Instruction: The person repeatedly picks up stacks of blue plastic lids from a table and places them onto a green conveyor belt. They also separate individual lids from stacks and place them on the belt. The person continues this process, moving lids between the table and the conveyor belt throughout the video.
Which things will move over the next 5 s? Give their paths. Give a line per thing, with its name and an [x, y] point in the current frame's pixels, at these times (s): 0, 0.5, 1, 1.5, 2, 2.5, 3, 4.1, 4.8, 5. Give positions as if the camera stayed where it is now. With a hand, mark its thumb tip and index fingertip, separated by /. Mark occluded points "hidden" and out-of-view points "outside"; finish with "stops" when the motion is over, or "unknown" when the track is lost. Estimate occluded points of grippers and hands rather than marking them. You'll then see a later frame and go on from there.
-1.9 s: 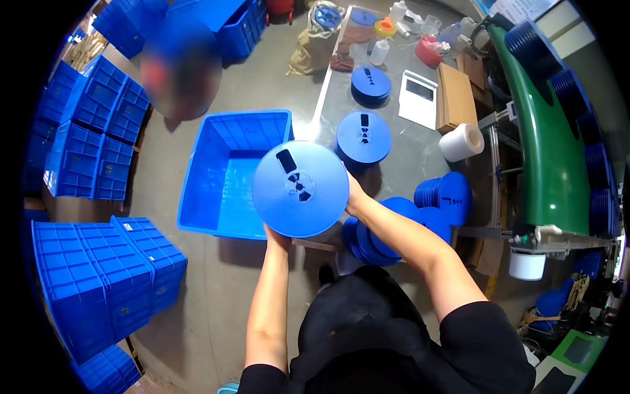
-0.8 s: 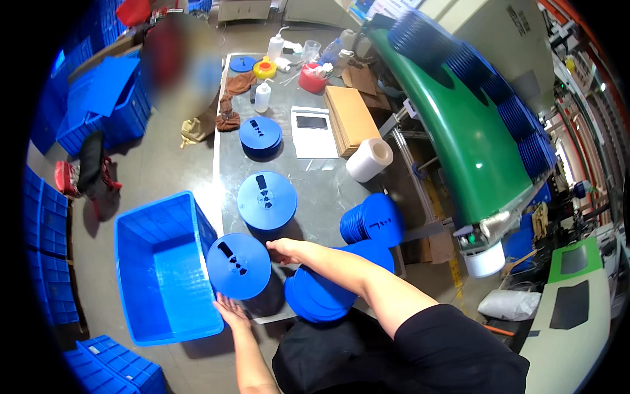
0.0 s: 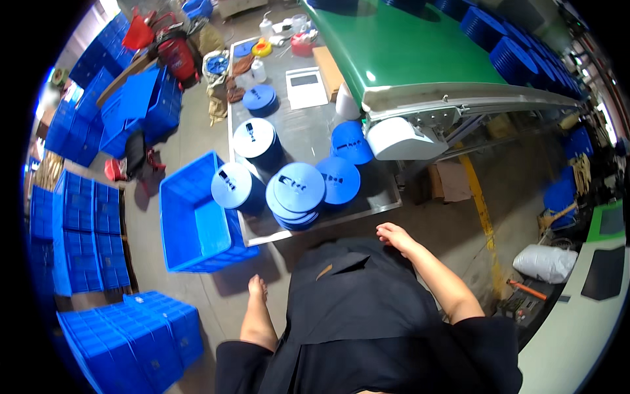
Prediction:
stack of blue plastic lids: [351, 143] [351, 143] [351, 143] [332, 137] [289, 109] [272, 101] stops
double stack of blue plastic lids: [310, 191] [310, 191] [310, 191] [310, 191] [310, 191] [310, 191] [312, 198] [307, 128] [301, 118] [301, 118]
left hand: [256, 274]/[260, 277] [311, 263]/[313, 263] [308, 266]/[313, 265] [302, 271]/[309, 271] [309, 276]/[316, 274] [294, 256]/[301, 255] [282, 240]/[291, 233] [304, 179]/[312, 176] [295, 161]/[304, 162] [294, 176]/[300, 179]
right hand: [379, 229]/[377, 229] [411, 213]/[406, 218] [370, 160]/[363, 163] [360, 144]/[352, 146] [318, 114]/[315, 119] [326, 123]/[326, 132] unknown

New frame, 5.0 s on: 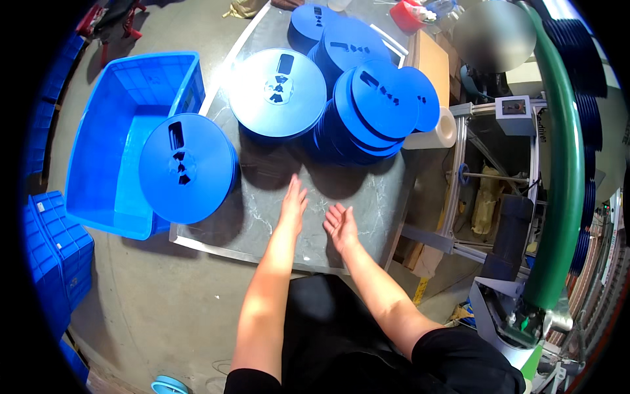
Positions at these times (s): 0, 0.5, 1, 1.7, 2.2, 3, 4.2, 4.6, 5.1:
stack of blue plastic lids: hidden [580, 63] [580, 63] [580, 63] [582, 52] [600, 103] hidden hidden hidden
stack of blue plastic lids: hidden [586, 123] [586, 123] [586, 123] [586, 123] [586, 123] hidden hidden outside
left hand: [294, 182]/[294, 181] [289, 315]/[288, 307] [278, 277]/[277, 265] unknown
right hand: [352, 207]/[337, 205] [381, 302]/[376, 294] [460, 381]/[445, 370] [593, 85]/[573, 67] [593, 70]/[573, 56] [611, 133]/[597, 111] unknown

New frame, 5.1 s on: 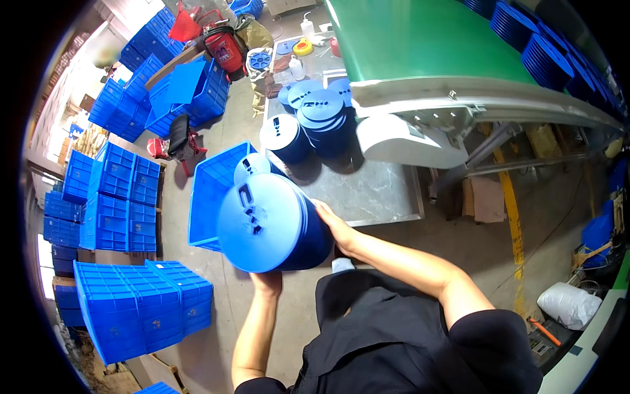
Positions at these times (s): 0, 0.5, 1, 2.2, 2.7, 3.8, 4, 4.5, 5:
stack of blue plastic lids: [264, 223] [292, 175] [291, 165] [353, 178] hidden hidden hidden hidden hidden
stack of blue plastic lids: [310, 234] [302, 188] [299, 175] [374, 189] hidden hidden hidden hidden hidden
stack of blue plastic lids: [547, 62] [547, 62] [547, 62] [547, 62] [547, 62] [533, 35] [541, 37] [543, 66] [529, 37]
left hand: [249, 251]/[261, 235] [297, 208]/[301, 203] [309, 208]/[308, 202] [496, 192]/[493, 190] [547, 49]/[533, 40] [517, 8]/[508, 11] [525, 12]/[516, 15] [531, 47]/[523, 52] [513, 10]/[508, 15]
right hand: [319, 203]/[306, 201] [340, 186]/[329, 190] [332, 170]/[328, 171] [495, 258]/[490, 257] [586, 95]/[578, 88] [547, 37]/[534, 32] [557, 39]/[545, 34] [560, 63]/[551, 62] [541, 39]/[531, 37]

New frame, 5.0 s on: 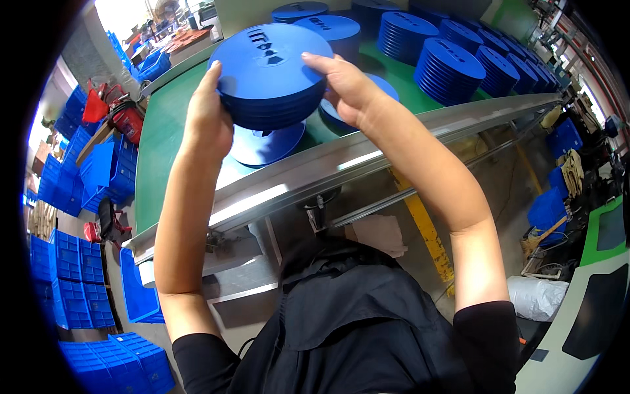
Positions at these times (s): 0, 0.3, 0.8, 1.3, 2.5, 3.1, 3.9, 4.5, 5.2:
stack of blue plastic lids: [271, 76] [277, 74] [360, 89] [364, 87] [318, 14] [315, 15] [318, 13] [317, 14] outside
stack of blue plastic lids: [335, 36] [335, 36] [335, 36] [335, 36] [335, 36] [335, 36] [335, 36] [323, 48] [286, 32]
left hand: [216, 62]/[234, 63] [229, 65]/[241, 67] [322, 81]/[313, 89] [320, 76]/[318, 79] [264, 17]/[284, 15] [270, 16]/[285, 13] [267, 10]/[285, 5] [278, 28]/[296, 34] outside
right hand: [304, 58]/[305, 59] [311, 51]/[304, 52] [396, 70]/[387, 76] [406, 65]/[389, 68] [370, 4]/[345, 8] [371, 6]/[347, 7] [371, 2]/[350, 1] [362, 19]/[339, 30] outside

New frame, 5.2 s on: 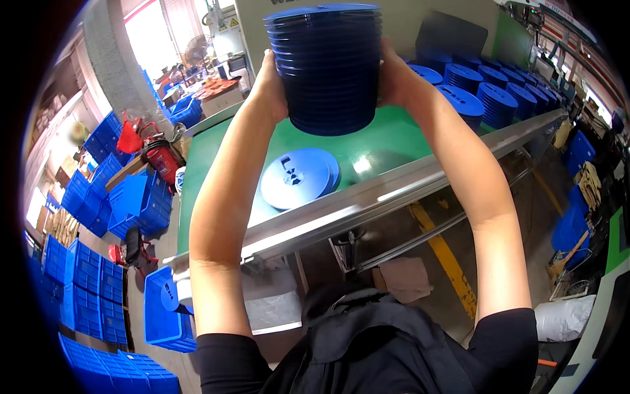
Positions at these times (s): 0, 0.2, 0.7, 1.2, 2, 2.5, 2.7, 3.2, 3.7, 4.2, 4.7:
stack of blue plastic lids: [325, 39] [304, 53] [124, 245] [93, 322] [197, 344] [244, 312] [248, 305] [227, 312] [231, 313] [227, 309] [227, 309]
stack of blue plastic lids: [331, 101] [315, 171] outside outside [208, 347] [243, 318] [245, 313] [233, 320] stops
left hand: [273, 49]/[308, 64] [234, 64]/[282, 85] [83, 279]/[144, 258] [83, 344]/[106, 327] [180, 357]/[188, 345] [233, 326]/[233, 317] [234, 317]/[236, 310] [230, 326]/[229, 322] [248, 322]/[236, 324] [249, 329]/[247, 331] [249, 329]/[252, 332]
right hand: [385, 29]/[338, 61] [380, 34]/[326, 80] [198, 241]/[192, 257] [107, 333]/[116, 334] [217, 332]/[214, 331] [267, 301]/[266, 303] [272, 293]/[270, 296] [254, 284]/[256, 282] [256, 291]/[256, 287] [299, 295]/[298, 292] [308, 292]/[306, 288]

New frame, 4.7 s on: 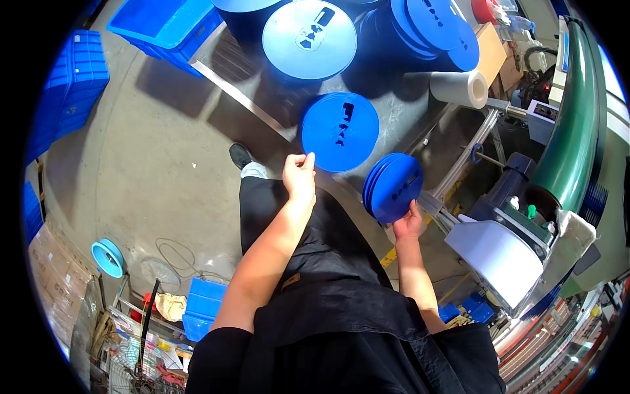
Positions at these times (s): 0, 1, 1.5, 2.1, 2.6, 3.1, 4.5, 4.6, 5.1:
blue plastic lid: [341, 132] [345, 129] [264, 169] [265, 175] [272, 181] [265, 190] [554, 231] stops
left hand: [313, 154]/[309, 159] [318, 152]/[313, 153] [231, 192]/[226, 191] [213, 194]/[213, 179] [134, 193]/[188, 136] [196, 215]/[262, 149] [578, 280]/[578, 252] [580, 267]/[578, 236] [579, 240]/[570, 227]
right hand: [411, 200]/[411, 192] [418, 167]/[416, 158] [393, 131]/[395, 128] [385, 138]/[391, 127] [383, 233]/[355, 197] [367, 334]/[327, 291] [563, 255]/[558, 253] [563, 252]/[557, 249] [562, 250]/[554, 240]

